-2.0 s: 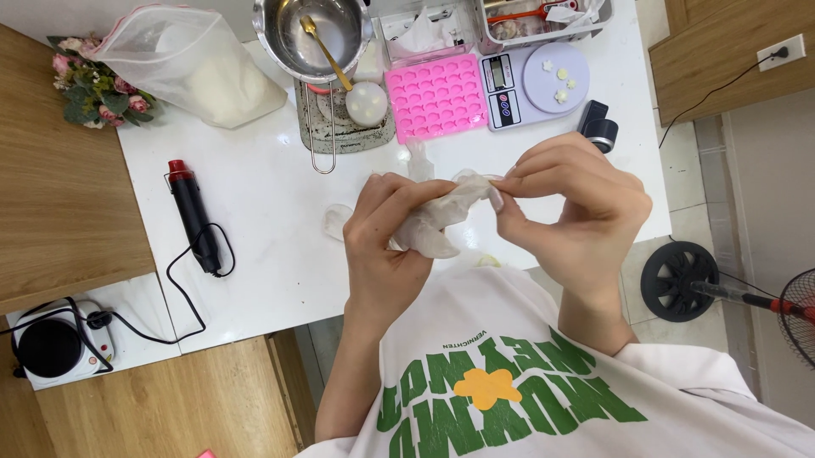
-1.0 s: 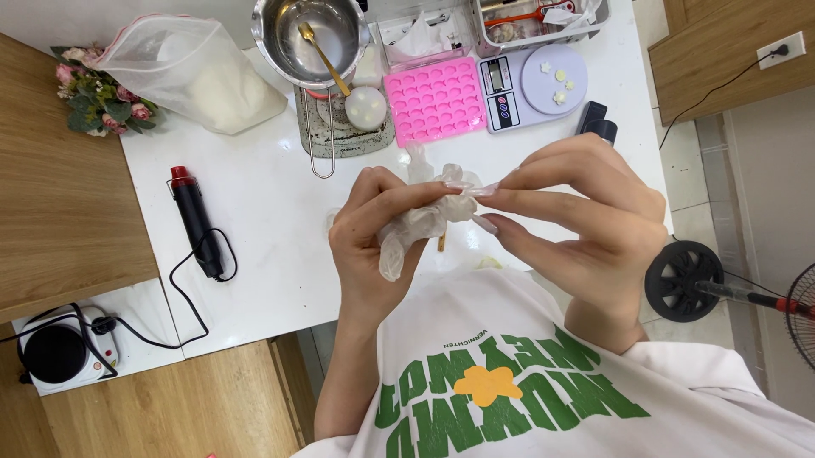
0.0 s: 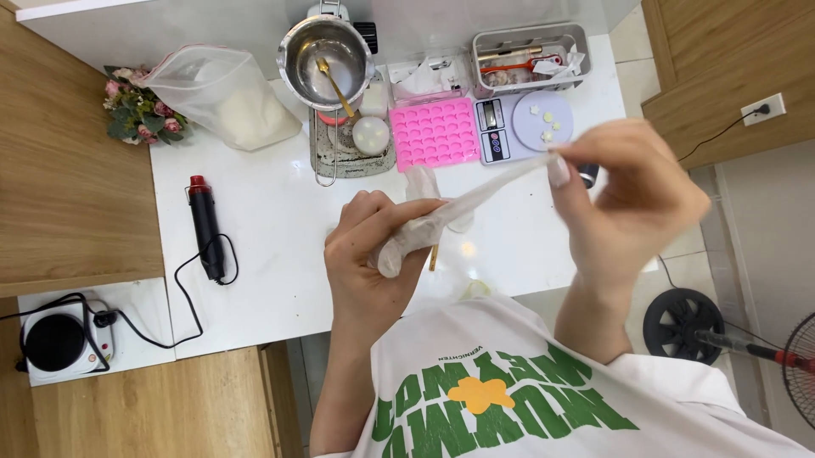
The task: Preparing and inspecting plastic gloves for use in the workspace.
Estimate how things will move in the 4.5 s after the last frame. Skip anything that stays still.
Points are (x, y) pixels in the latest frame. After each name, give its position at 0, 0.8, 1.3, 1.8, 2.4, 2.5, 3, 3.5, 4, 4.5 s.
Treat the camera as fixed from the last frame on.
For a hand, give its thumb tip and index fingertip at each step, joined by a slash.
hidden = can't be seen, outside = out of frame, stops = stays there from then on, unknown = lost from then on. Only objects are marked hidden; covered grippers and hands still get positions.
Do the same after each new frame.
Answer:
translucent plastic glove: (433, 223) (423, 184) (426, 180) (424, 184) (435, 189) (433, 180) (447, 185) (438, 183) (443, 186) (438, 180)
left hand: (441, 242)/(439, 206) (423, 225)/(417, 182) (412, 198)/(377, 177) (387, 183)/(357, 170) (416, 188)/(413, 180) (407, 185)/(405, 177) (430, 196)/(427, 180) (433, 197)/(416, 176) (433, 188)/(426, 187) (434, 184)/(429, 173)
right hand: (550, 158)/(567, 146) (504, 155)/(518, 126) (452, 198)/(455, 170) (461, 184)/(463, 171) (460, 193)/(461, 182) (464, 189)/(468, 178) (463, 204)/(468, 186) (457, 190)/(472, 154) (465, 191)/(466, 161) (457, 181)/(449, 162)

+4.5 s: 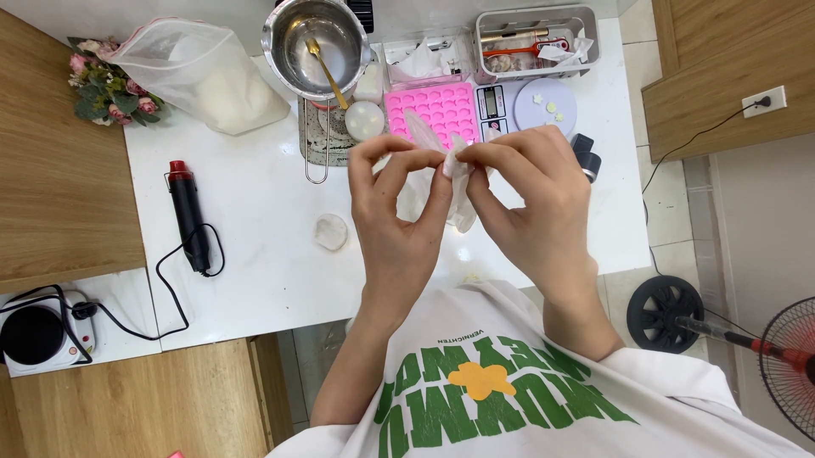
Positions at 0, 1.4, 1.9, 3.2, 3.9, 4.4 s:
translucent plastic glove: (452, 172) (450, 162) (457, 187) (431, 200) (420, 204) (426, 198)
left hand: (448, 176)/(443, 164) (435, 171)/(443, 151) (432, 181)/(449, 165) (443, 202)/(436, 183) (432, 196)/(408, 179) (438, 201)/(408, 177)
right hand: (471, 173)/(464, 153) (472, 161)/(452, 147) (470, 181)/(471, 170) (476, 178)/(489, 173) (498, 187)/(510, 176) (475, 199)/(480, 187)

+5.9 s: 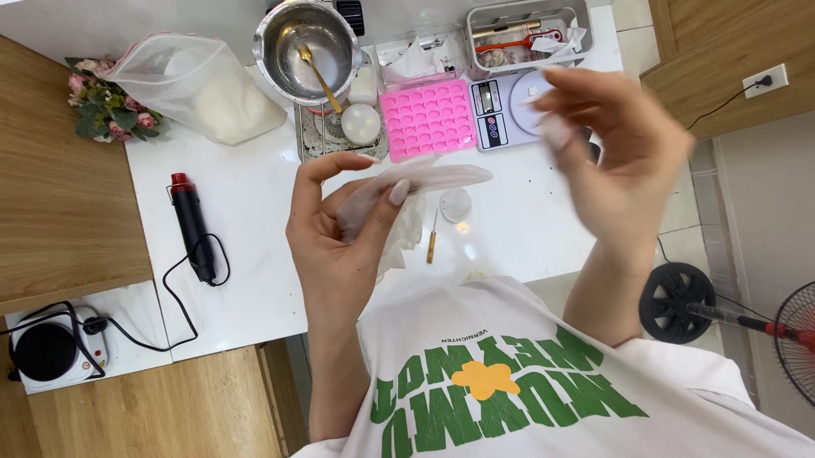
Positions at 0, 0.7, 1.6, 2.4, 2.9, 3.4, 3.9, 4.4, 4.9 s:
translucent plastic glove: (405, 193) (365, 210) (314, 204) (297, 206) stops
translucent plastic glove: (411, 226) (411, 226) (424, 195) (397, 186) (425, 189) (418, 190) (410, 227) (406, 211) (423, 180)
left hand: (402, 194)/(364, 165) (337, 239)/(332, 231) (310, 236)/(283, 225) (421, 206)/(394, 171) (438, 237)/(422, 189) (404, 217)/(405, 214) (391, 214)/(392, 211) (408, 225)/(388, 210) (387, 202)/(386, 189)
right hand: (535, 133)/(549, 92) (395, 150)/(402, 136) (426, 212)/(440, 190) (463, 226)/(460, 183) (438, 190)/(442, 171) (427, 196)/(437, 171) (434, 215)/(429, 178) (441, 227)/(433, 190) (465, 150)/(456, 128)

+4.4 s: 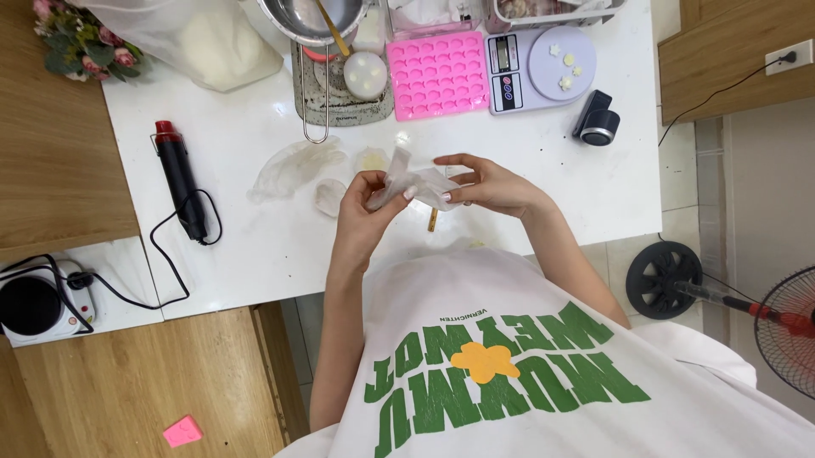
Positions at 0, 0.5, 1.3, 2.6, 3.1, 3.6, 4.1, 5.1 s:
translucent plastic glove: (410, 183) (431, 150) (429, 143) (424, 151) (415, 140) (422, 129) (425, 162) (429, 156)
left hand: (412, 198)/(391, 182) (391, 173)/(391, 158) (402, 156)/(375, 135) (405, 134)/(408, 130) (388, 132)/(395, 117) (431, 145)/(396, 124) (431, 161)/(406, 160) (408, 146)/(399, 162)
right hand: (446, 202)/(438, 162) (478, 120)/(469, 95) (484, 109)/(475, 106) (440, 169)/(436, 120) (437, 148)/(441, 135) (448, 139)/(443, 128) (436, 173)/(426, 135) (435, 171)/(448, 155)

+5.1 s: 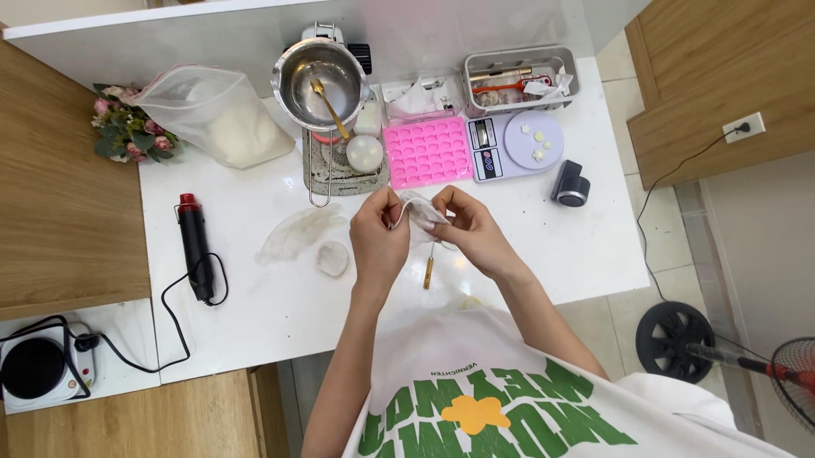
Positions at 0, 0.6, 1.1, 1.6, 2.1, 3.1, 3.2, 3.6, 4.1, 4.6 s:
translucent plastic glove: (423, 216) (405, 214) (516, 29) (444, 151) (446, 164) (454, 216) (450, 214) (432, 212) (437, 213) (432, 202)
left hand: (405, 208)/(397, 222) (391, 226)/(376, 207) (389, 235)/(379, 222) (387, 259)/(382, 253) (390, 277)/(393, 271) (452, 237)/(436, 189) (430, 229)/(434, 199) (411, 211)/(420, 186) (435, 209)/(429, 226) (419, 202)/(418, 214)
right hand: (430, 229)/(441, 215) (435, 214)/(433, 196) (621, 100)/(611, 91) (473, 158)/(468, 160) (453, 192)/(449, 190) (461, 196)/(449, 188) (474, 204)/(454, 187) (448, 226)/(453, 208) (456, 198)/(462, 197) (458, 198)/(466, 182)

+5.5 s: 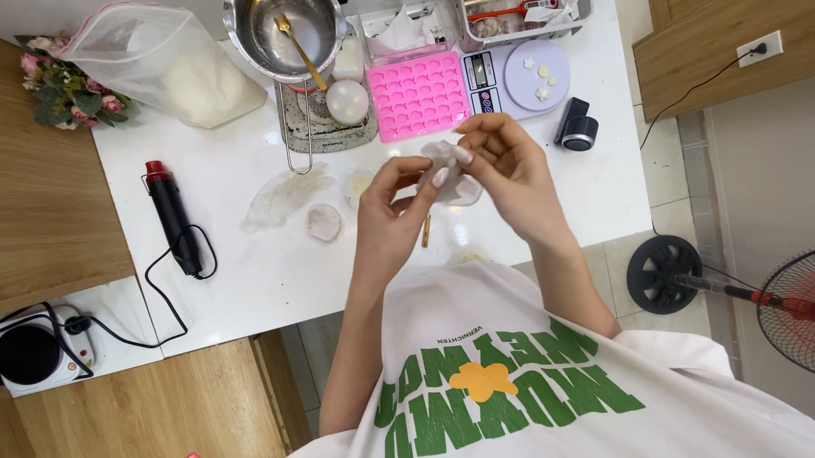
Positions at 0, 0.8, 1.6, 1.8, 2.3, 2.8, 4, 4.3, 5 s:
translucent plastic glove: (447, 174) (464, 186) (430, 157) (414, 153) (410, 182) (445, 164) (459, 152) (424, 148) (436, 157)
left hand: (445, 181)/(430, 164) (449, 178)/(429, 152) (396, 156)/(405, 151) (377, 154)/(386, 142) (374, 157)/(385, 158) (420, 183)/(380, 170) (394, 171)/(401, 165) (375, 152)/(387, 154) (371, 152)/(376, 157)
right hand: (457, 155)/(461, 127) (468, 141)/(480, 131) (451, 157)/(463, 123) (468, 146)/(452, 116) (455, 151)/(455, 166) (505, 113)/(493, 124) (515, 170)/(505, 115) (454, 199)/(460, 148) (500, 125)/(486, 127)

